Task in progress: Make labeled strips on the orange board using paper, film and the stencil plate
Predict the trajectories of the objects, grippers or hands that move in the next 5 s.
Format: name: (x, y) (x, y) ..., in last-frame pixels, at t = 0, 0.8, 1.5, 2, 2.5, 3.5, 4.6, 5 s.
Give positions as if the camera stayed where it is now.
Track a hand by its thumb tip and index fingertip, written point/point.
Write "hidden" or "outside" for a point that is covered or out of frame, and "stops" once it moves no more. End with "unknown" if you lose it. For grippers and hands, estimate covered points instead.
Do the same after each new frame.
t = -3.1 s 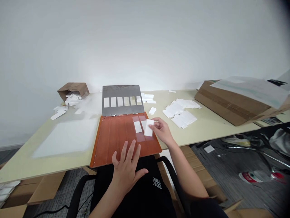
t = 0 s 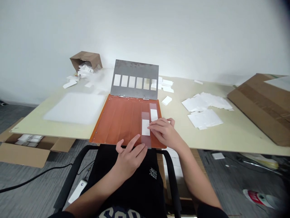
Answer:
left hand: (141, 149)/(147, 149) (141, 146)/(147, 148) (141, 125)/(146, 128) (142, 125)/(146, 124) (151, 143)/(153, 136) (158, 151)/(151, 135) stops
right hand: (154, 128)/(148, 130) (149, 132)/(148, 132) (152, 127)/(150, 132) (149, 130)/(148, 124) (150, 128)/(148, 122) (150, 128)/(147, 123) (149, 116)/(147, 115) (149, 117)/(146, 112)

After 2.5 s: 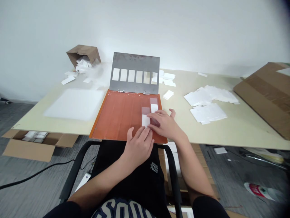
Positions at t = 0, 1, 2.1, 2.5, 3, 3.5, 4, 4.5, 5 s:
left hand: (151, 138)/(153, 132) (158, 146)/(151, 130) stops
right hand: (150, 124)/(148, 117) (150, 123)/(147, 118) (149, 111)/(147, 110) (149, 112)/(146, 107) (149, 120)/(147, 122) (150, 122)/(147, 124) stops

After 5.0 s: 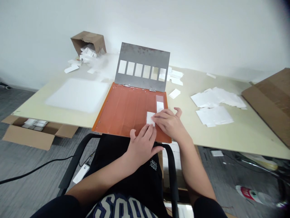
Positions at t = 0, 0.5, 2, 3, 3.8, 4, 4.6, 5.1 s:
left hand: (163, 146)/(155, 129) (164, 146)/(155, 129) (165, 148)/(155, 129) (166, 148)/(156, 129) (167, 152)/(155, 130) (167, 153)/(155, 129) (165, 152)/(155, 128) (162, 148)/(157, 128)
right hand: (157, 119)/(152, 122) (158, 118)/(153, 121) (156, 119)/(150, 121) (156, 120)/(150, 122) (159, 117)/(146, 117) (163, 117)/(149, 115) (165, 114)/(153, 112) (154, 111)/(155, 112)

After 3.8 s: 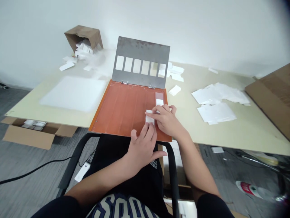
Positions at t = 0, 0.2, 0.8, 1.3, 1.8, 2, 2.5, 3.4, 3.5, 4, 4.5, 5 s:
white paper strip with clear film: (150, 117) (150, 117) (150, 117) (152, 115) (153, 109) (155, 110) (168, 112) (154, 115) (151, 118) (151, 121) (150, 120) (150, 119)
left hand: (167, 151)/(155, 128) (167, 152)/(155, 128) (165, 151)/(155, 127) (162, 148)/(156, 127) (149, 115)/(150, 119) (152, 117)/(151, 122) (166, 118)/(163, 126) (146, 122)/(146, 116) (144, 126)/(147, 123) (154, 139)/(153, 130) (155, 140)/(153, 131) (159, 140)/(154, 130)
right hand: (159, 115)/(146, 115) (163, 115)/(148, 113) (165, 112)/(152, 111) (154, 109)/(155, 110) (154, 107)/(157, 104) (156, 106)/(159, 111) (172, 107)/(171, 114) (154, 111)/(156, 108) (151, 113)/(153, 111) (150, 118)/(144, 115) (147, 120)/(147, 117) (156, 103)/(149, 105)

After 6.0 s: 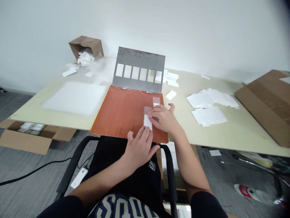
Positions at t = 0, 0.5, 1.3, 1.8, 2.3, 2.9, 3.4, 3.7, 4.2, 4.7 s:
right hand: (150, 116)/(148, 118) (151, 115)/(147, 118) (158, 116)/(147, 117) (159, 116)/(146, 117) (157, 116)/(147, 117) (152, 110)/(149, 110) (152, 112)/(149, 106) (152, 116)/(150, 119) (152, 121)/(147, 123) (152, 121)/(146, 124)

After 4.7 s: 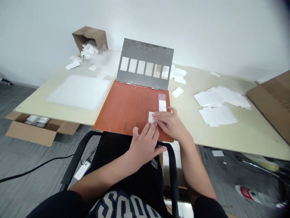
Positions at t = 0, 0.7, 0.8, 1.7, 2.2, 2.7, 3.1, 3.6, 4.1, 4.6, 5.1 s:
white paper strip with clear film: (152, 118) (152, 118) (152, 118) (152, 118) (152, 117) (153, 119) (152, 117) (148, 112) (139, 109) (153, 114) (168, 117)
left hand: (166, 146)/(158, 128) (166, 147)/(158, 130) (166, 146)/(158, 129) (166, 145)/(157, 130) (165, 144)/(157, 132) (161, 143)/(157, 131) (159, 144)/(158, 129) (146, 113)/(144, 112) (138, 111)/(136, 112) (152, 115)/(149, 118) (168, 119)/(163, 123)
right hand: (158, 119)/(151, 121) (158, 119)/(151, 121) (158, 119)/(151, 122) (159, 120)/(153, 124) (164, 120)/(154, 124) (164, 115)/(154, 115) (152, 114)/(153, 112) (147, 107)/(156, 96) (142, 108)/(140, 113) (155, 111)/(151, 120) (173, 115)/(164, 123)

